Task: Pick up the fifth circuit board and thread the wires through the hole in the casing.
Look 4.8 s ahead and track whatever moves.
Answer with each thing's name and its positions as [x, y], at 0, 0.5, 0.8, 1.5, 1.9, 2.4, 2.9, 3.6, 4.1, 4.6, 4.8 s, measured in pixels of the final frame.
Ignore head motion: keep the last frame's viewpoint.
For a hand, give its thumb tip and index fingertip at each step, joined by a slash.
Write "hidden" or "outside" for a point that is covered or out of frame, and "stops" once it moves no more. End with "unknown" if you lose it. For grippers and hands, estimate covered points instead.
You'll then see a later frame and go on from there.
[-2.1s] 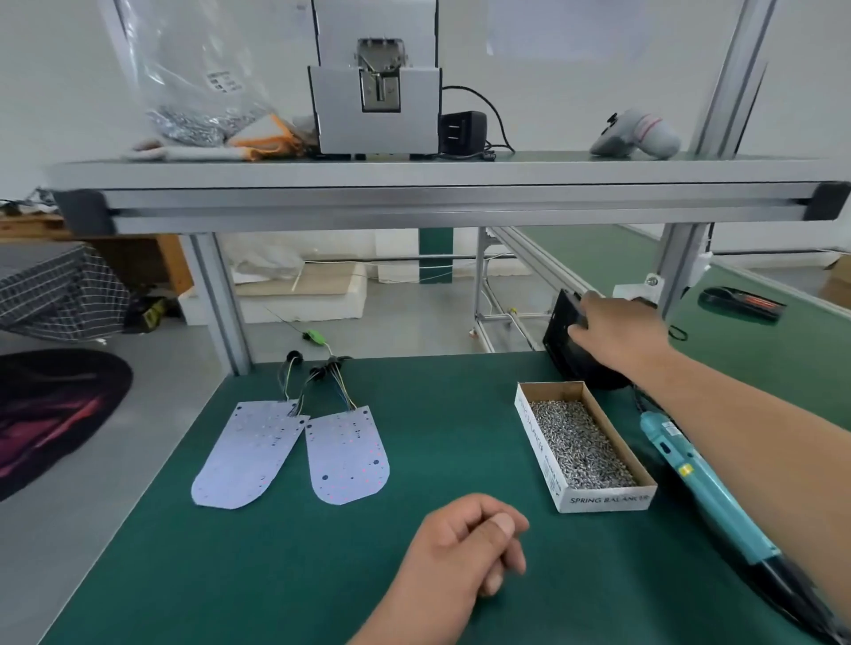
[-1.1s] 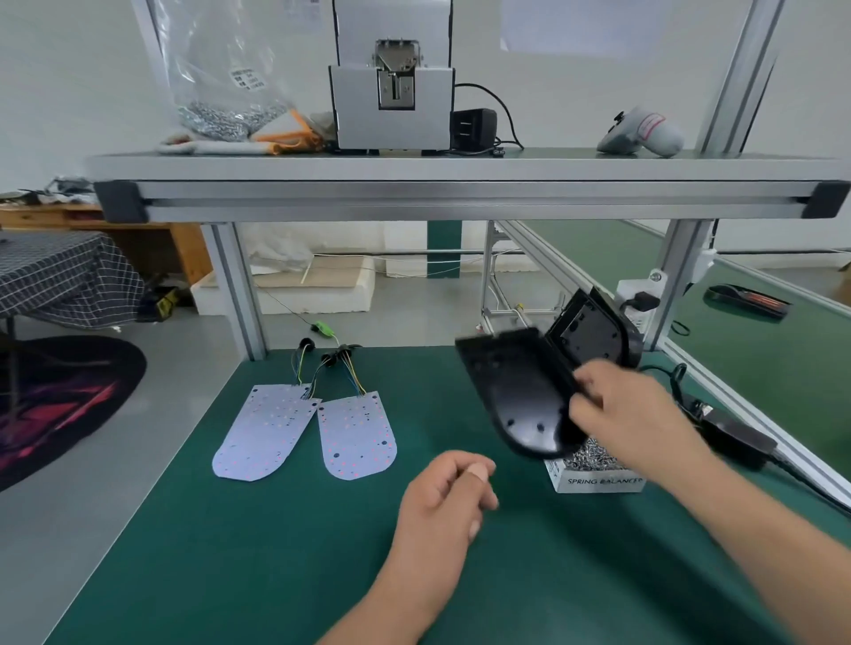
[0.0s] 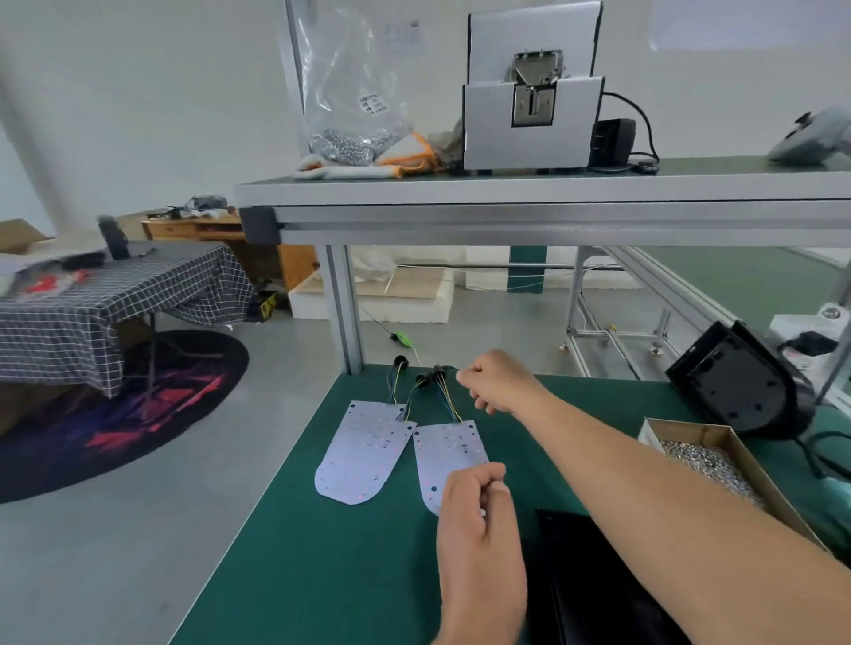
white LED circuit board with cable: [448, 460] [470, 454] [493, 449] [507, 458] [530, 470] [505, 456] [466, 449] [530, 504] [538, 521] [526, 489] [529, 494]
left hand: [494, 484]/[508, 469] [477, 482]/[488, 462] [478, 480]/[467, 449] [481, 454]/[479, 465] [511, 460]/[509, 457] [482, 443]/[500, 426] [464, 451]/[460, 464] [533, 478]/[579, 500] [535, 487]/[556, 495] [508, 466]/[523, 472] [511, 475]/[524, 472]
right hand: [464, 376]/[475, 396] [477, 385]/[473, 394] [511, 360]/[507, 365] [595, 385]/[606, 351] [570, 388]/[569, 337] [554, 485]/[541, 495] [638, 485]/[631, 483] [586, 481]/[583, 456] [588, 468]/[601, 464] [678, 478]/[690, 502] [611, 506]/[624, 520]

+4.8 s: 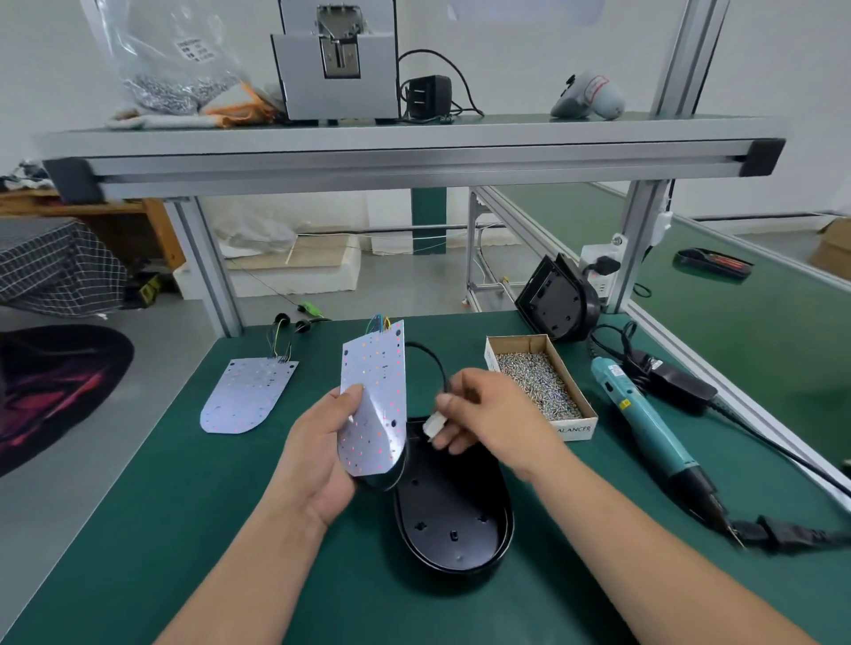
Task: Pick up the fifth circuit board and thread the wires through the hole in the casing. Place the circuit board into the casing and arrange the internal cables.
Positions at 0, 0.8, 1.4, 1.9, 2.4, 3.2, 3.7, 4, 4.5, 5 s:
black plastic casing: [452, 497] [464, 504] [461, 507] [460, 492] [471, 476] [436, 441] [387, 402] [429, 432] [431, 433] [380, 408]
white LED circuit board with cable: [374, 400] [394, 409] [399, 410] [397, 407] [431, 416] [384, 388] [345, 374] [386, 393] [380, 399] [328, 374]
left hand: [360, 388]/[376, 387] [383, 396]/[396, 392] [390, 393]/[407, 380] [385, 389]/[401, 376] [412, 399]/[430, 378] [371, 386]/[419, 394] [330, 371]/[360, 364] [360, 382]/[384, 370] [362, 386]/[387, 380] [315, 376]/[335, 378]
right hand: [441, 399]/[449, 407] [423, 434]/[441, 425] [426, 442]/[437, 429] [442, 408]/[449, 395] [461, 392]/[474, 378] [461, 407]/[446, 404] [547, 367]/[553, 388] [523, 360]/[528, 363] [452, 404]/[436, 380] [502, 392]/[483, 367]

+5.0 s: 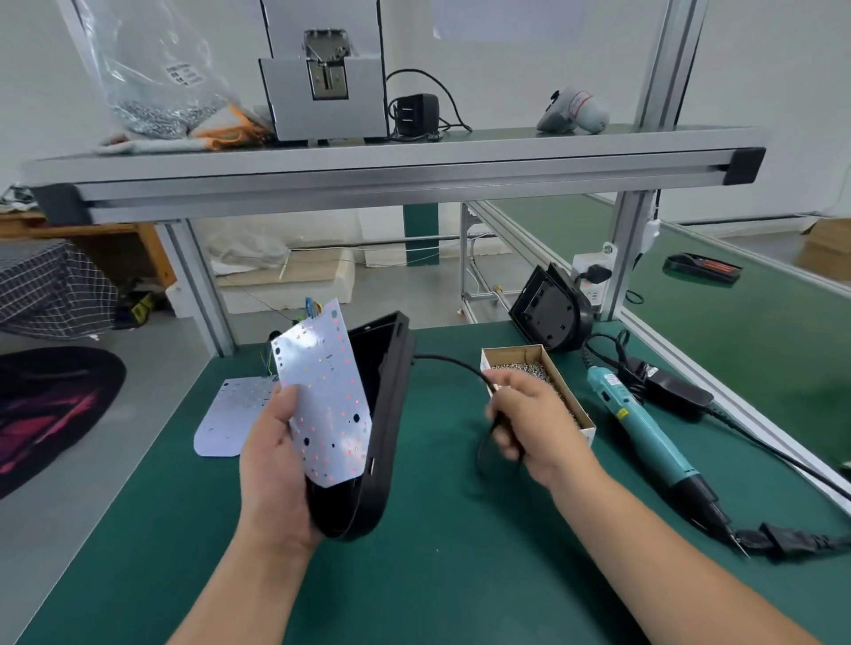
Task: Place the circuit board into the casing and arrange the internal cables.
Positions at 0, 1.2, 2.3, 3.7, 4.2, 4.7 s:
black plastic casing: [376, 426] [459, 482] [473, 538] [467, 538] [451, 525] [467, 513]
white LED circuit board with cable: [323, 394] [411, 431] [469, 467] [493, 485] [510, 490] [549, 497]
left hand: [309, 396]/[330, 397] [377, 418]/[393, 403] [436, 428]/[458, 423] [438, 459]/[450, 457] [442, 458]/[459, 433] [435, 457]/[453, 437]
right hand: [499, 405]/[479, 380] [468, 445]/[451, 439] [476, 402]/[464, 362] [461, 397]/[477, 416] [474, 401]/[477, 416] [470, 414]/[466, 434]

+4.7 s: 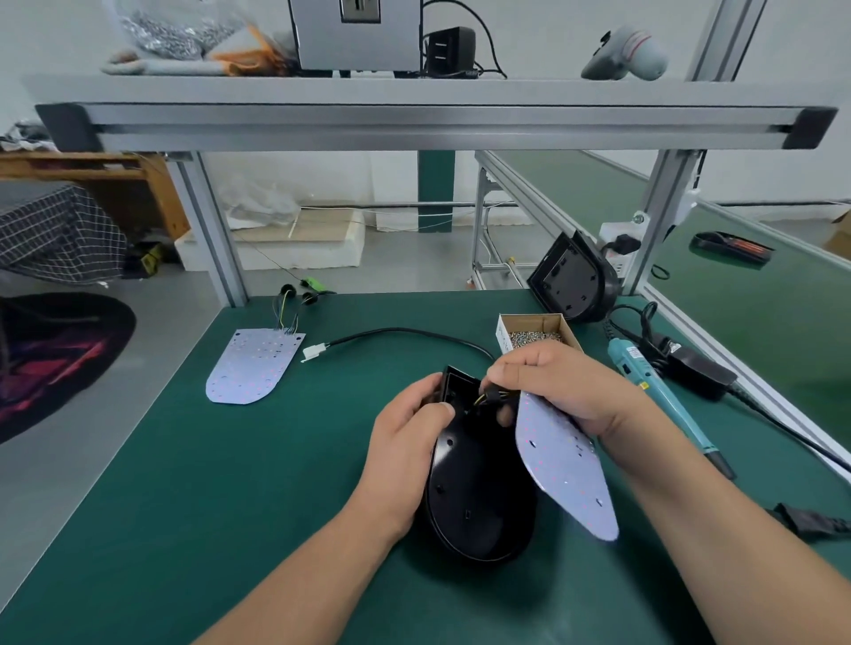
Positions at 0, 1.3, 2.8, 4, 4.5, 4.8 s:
black plastic casing: [481, 472] [463, 451] [471, 453] [465, 446] [462, 437] [471, 428]
white LED circuit board with cable: [564, 463] [532, 511] [550, 506] [547, 504] [527, 527] [499, 530]
left hand: [452, 415]/[470, 397] [440, 396]/[447, 363] [450, 400]/[455, 365] [432, 418]/[461, 375] [427, 413]/[453, 373] [426, 407]/[454, 367]
right hand: [489, 376]/[482, 396] [467, 392]/[455, 386] [472, 382]/[465, 390] [517, 367]/[508, 364] [510, 373]/[488, 346] [484, 417]/[458, 397]

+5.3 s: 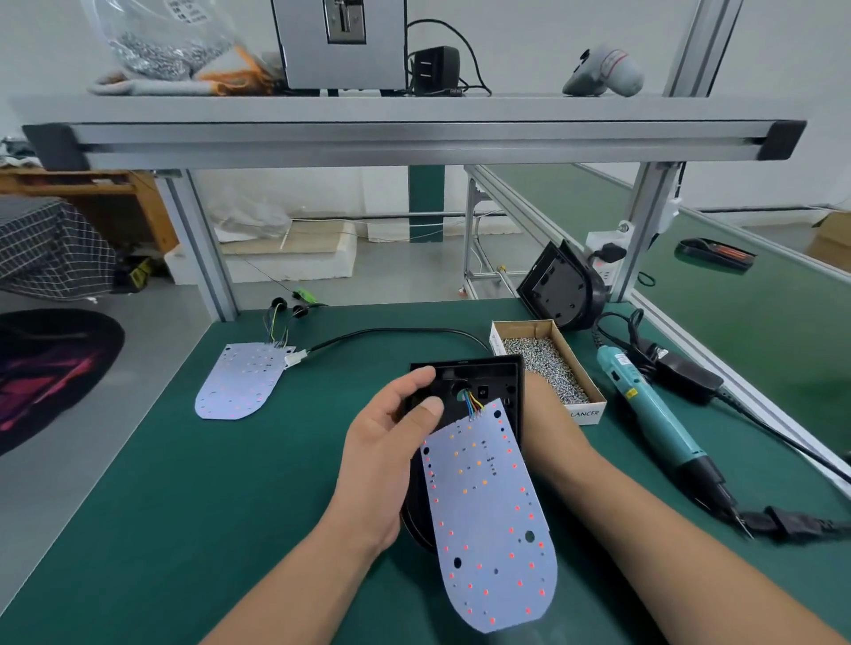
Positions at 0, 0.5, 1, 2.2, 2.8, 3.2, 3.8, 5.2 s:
black plastic casing: [461, 446] [448, 448] [423, 439] [438, 433] [449, 442] [462, 465] [437, 444] [429, 444]
white LED circuit board with cable: [488, 516] [491, 458] [468, 457] [438, 433] [451, 443] [463, 466] [439, 446] [429, 444]
left hand: [438, 408]/[437, 376] [449, 416]/[430, 367] [411, 399]/[391, 356] [413, 391]/[382, 349] [429, 400]/[419, 376] [442, 416]/[444, 399] [426, 401]/[417, 386] [418, 400]/[436, 404]
right hand: [486, 414]/[480, 421] [496, 400]/[506, 407] [493, 422]/[502, 428] [470, 429]/[491, 421] [483, 362]/[478, 375] [473, 422]/[451, 418] [500, 366]/[471, 367] [465, 438]/[461, 450]

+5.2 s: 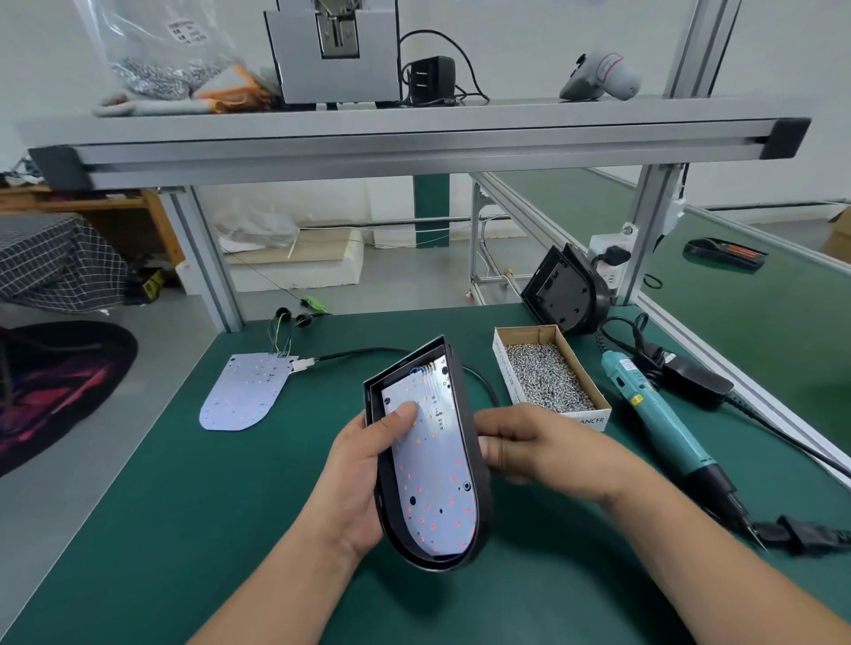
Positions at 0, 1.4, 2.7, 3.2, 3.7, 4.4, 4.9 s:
black plastic casing: [429, 455] [435, 471] [436, 447] [413, 438] [434, 451] [436, 464] [407, 459]
white LED circuit board with cable: [429, 455] [436, 471] [437, 447] [410, 440] [436, 451] [439, 465] [390, 458]
left hand: [417, 410]/[437, 413] [423, 415]/[449, 411] [426, 407]/[443, 400] [387, 399]/[432, 396] [427, 411]/[446, 398] [426, 421]/[445, 407] [407, 411]/[425, 395]
right hand: [466, 448]/[461, 460] [477, 418]/[490, 431] [472, 418]/[473, 425] [463, 415]/[466, 419] [476, 407]/[465, 411] [476, 412]/[458, 412] [453, 425]/[448, 413]

